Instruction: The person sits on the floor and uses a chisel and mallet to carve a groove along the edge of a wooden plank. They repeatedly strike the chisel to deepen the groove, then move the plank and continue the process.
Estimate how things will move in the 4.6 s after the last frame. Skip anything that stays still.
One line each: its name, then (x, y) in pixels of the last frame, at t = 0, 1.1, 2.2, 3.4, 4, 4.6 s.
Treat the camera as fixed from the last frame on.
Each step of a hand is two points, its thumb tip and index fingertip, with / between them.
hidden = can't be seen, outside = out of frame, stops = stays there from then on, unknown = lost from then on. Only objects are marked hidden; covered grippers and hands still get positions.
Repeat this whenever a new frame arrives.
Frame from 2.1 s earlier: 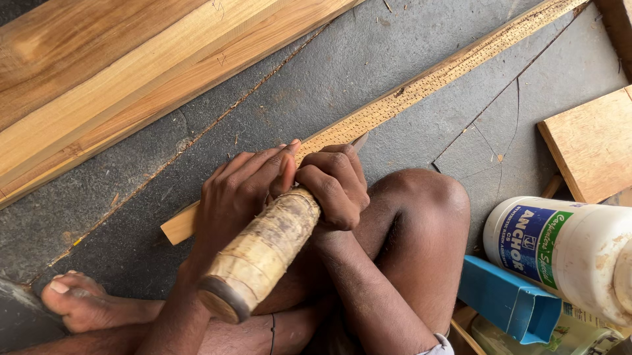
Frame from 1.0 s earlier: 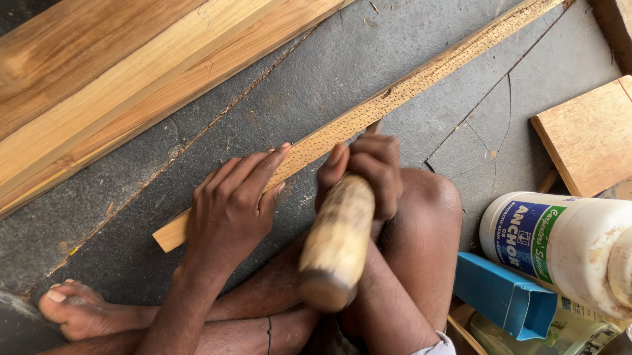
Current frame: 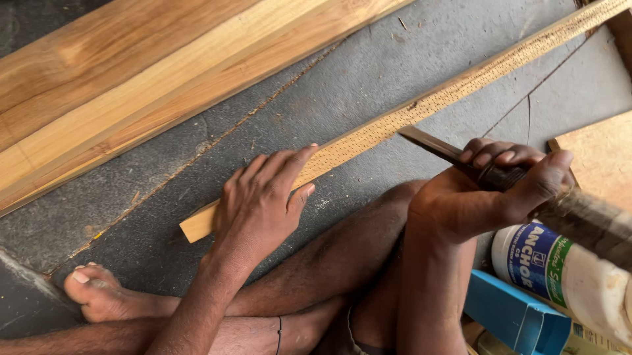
wooden-handled chisel: (548, 202) (483, 115) (465, 106) (453, 110) (525, 148) (586, 173)
long narrow wooden strip with pitted edge: (425, 106) (431, 109) (436, 102) (415, 114) (420, 112) (415, 138)
left hand: (308, 190)/(309, 146) (297, 198)/(301, 167) (313, 202)/(302, 167) (316, 199)/(305, 158) (296, 205)/(323, 160) (127, 169)/(177, 169)
right hand: (559, 169)/(518, 168) (467, 110)/(474, 105) (449, 117)/(491, 104) (431, 110)/(495, 108) (523, 131)/(530, 121) (560, 174)/(576, 132)

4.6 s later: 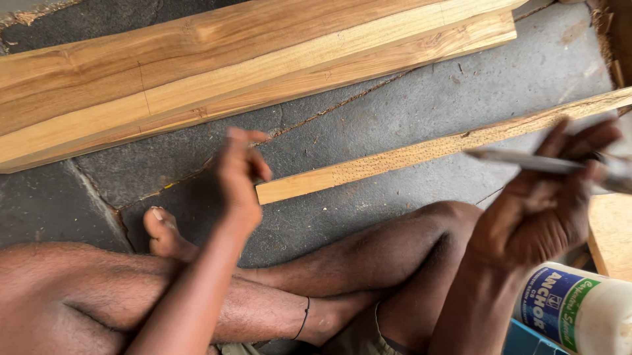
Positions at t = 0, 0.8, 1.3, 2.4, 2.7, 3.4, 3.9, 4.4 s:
wooden-handled chisel: (607, 175) (431, 269) (397, 259) (421, 269) (420, 284) (401, 274) (396, 273) (393, 271)
long narrow wooden strip with pitted edge: (469, 140) (454, 149) (449, 155) (456, 153) stops
left hand: (228, 129)/(260, 140) (265, 166)/(287, 188) (261, 167)/(287, 193) (263, 155)/(281, 187) (270, 155)/(283, 189) (275, 161)/(286, 193) stops
right hand: (587, 172)/(600, 146) (398, 247)/(448, 244) (370, 248)/(387, 220) (388, 235)/(401, 229) (387, 248)/(402, 240) (369, 235)/(381, 234) (364, 242)/(373, 235) (362, 239)/(375, 233)

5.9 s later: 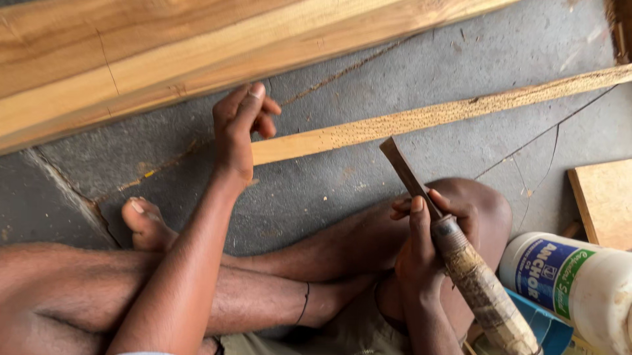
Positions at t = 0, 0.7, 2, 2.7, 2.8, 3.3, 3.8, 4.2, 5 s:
wooden-handled chisel: (449, 237) (453, 232) (452, 233) (402, 229) (386, 213) (384, 222) (385, 220) (392, 225) (382, 227)
long narrow wooden strip with pitted edge: (472, 107) (473, 103) (477, 109) (451, 105) (452, 105) (454, 105) (456, 103) (461, 102) (459, 107)
left hand: (256, 89)/(273, 115) (295, 111)/(286, 118) (300, 108)/(288, 134) (284, 105)/(286, 116) (287, 107)/(287, 112) (289, 107)/(286, 106) stops
right hand: (422, 202)/(435, 197) (424, 200)/(436, 193) (421, 199)/(436, 191) (372, 189)/(384, 184) (359, 183)/(371, 177) (358, 185)/(370, 181) (362, 188)/(373, 183) (364, 186)/(375, 183) (354, 183)/(364, 182)

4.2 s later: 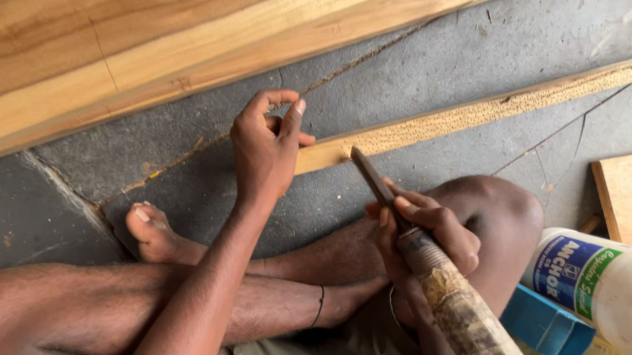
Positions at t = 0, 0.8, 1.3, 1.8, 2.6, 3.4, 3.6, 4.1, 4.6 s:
wooden-handled chisel: (423, 251) (411, 254) (429, 246) (468, 277) (413, 264) (458, 318) (395, 257) (399, 252) (469, 248)
long narrow wooden strip with pitted edge: (498, 107) (494, 113) (495, 108) (493, 112) (483, 115) (491, 109) (491, 114) (497, 116) (492, 113)
left hand: (300, 108)/(295, 105) (299, 112)/(295, 105) (295, 111)/(293, 106) (293, 112)/(291, 106) (260, 94)/(288, 114) (264, 93)/(288, 118) (265, 93)/(290, 121) (268, 94)/(291, 124) (253, 93)/(280, 115)
right hand: (389, 206)/(403, 204) (378, 203)/(390, 202) (405, 202)/(423, 199) (440, 216)/(457, 214) (378, 215)/(395, 215) (404, 227)/(420, 226) (359, 205)/(375, 204) (366, 201)/(380, 200) (449, 191)/(458, 189)

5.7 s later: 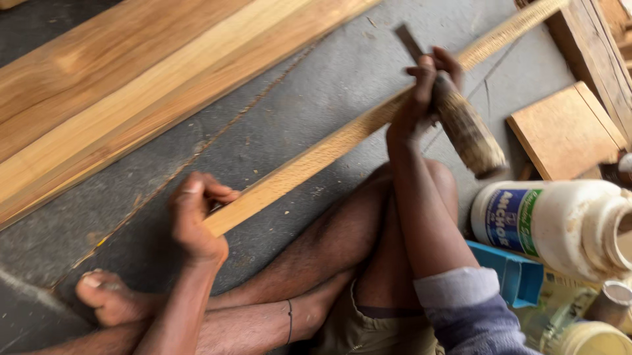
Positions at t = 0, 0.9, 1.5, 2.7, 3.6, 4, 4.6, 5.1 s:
wooden-handled chisel: (449, 101) (340, 279) (340, 274) (334, 274) (342, 275) (345, 278) (349, 281) (339, 276)
long narrow wooden strip with pitted edge: (380, 115) (380, 119) (383, 121) (380, 124) (380, 122) (383, 121) (383, 122) (388, 126)
left hand: (193, 185)/(219, 196) (204, 178)/(232, 195) (204, 179)/(231, 198) (196, 180)/(226, 198) stops
right hand: (431, 61)/(437, 51) (314, 242)/(321, 235) (305, 237)/(311, 229) (297, 234)/(304, 228) (302, 239)/(312, 235) (308, 242)/(318, 238) (317, 247)/(326, 237) (299, 234)/(307, 231)

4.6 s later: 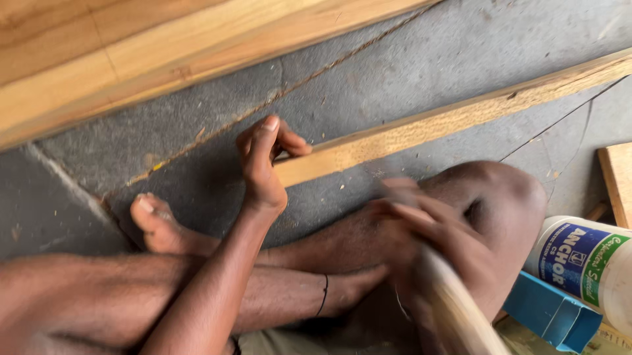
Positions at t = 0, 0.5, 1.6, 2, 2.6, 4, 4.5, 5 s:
wooden-handled chisel: (432, 266) (415, 259) (407, 246) (402, 246) (413, 323) (370, 260) (389, 259) (565, 290)
long narrow wooden strip with pitted edge: (495, 105) (498, 111) (493, 110) (490, 109) (481, 110) (488, 116) (496, 111) (548, 102)
left hand: (269, 122)/(294, 150) (268, 121)/(294, 146) (262, 123)/(288, 150) (264, 122)/(289, 149) (249, 107)/(277, 131) (261, 110)/(278, 138) (261, 107)/(277, 133) (317, 161)/(295, 143)
right hand: (399, 223)/(414, 215) (377, 205)/(388, 204) (370, 198)/(383, 195) (369, 203)/(378, 197) (383, 255)/(401, 248) (347, 211)/(358, 207) (354, 208)/(365, 205) (555, 231)/(573, 226)

